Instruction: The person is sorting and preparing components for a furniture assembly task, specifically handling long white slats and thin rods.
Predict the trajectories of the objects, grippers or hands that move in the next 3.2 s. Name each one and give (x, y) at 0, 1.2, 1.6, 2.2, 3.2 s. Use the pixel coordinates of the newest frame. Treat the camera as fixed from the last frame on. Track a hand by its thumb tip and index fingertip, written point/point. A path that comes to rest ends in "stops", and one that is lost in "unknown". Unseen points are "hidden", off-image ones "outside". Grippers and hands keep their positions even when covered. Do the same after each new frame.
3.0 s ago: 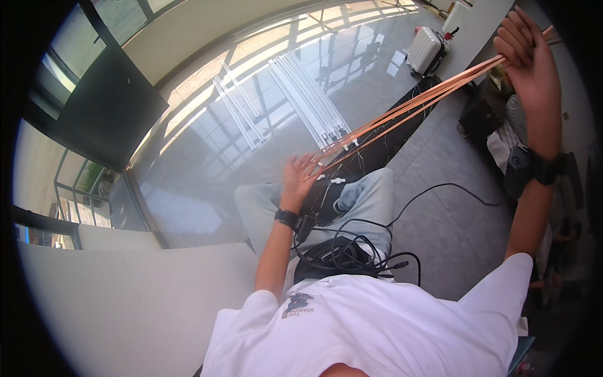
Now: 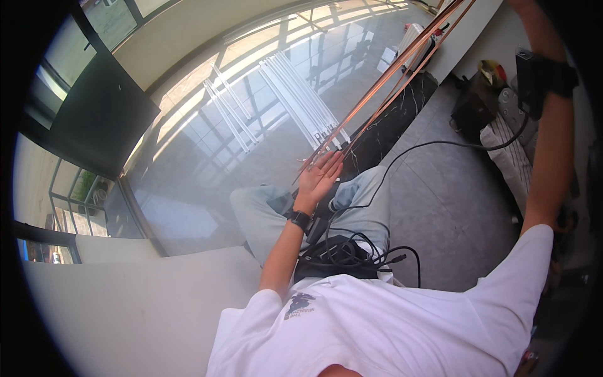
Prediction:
bundle of thin copper-colored rods: (403, 64) (420, 64) (437, 67) (427, 86) (434, 73)
left hand: (311, 154)/(330, 149) (283, 164)/(286, 178) (312, 166)/(309, 181) (326, 149)/(321, 163) (289, 163)/(294, 164)

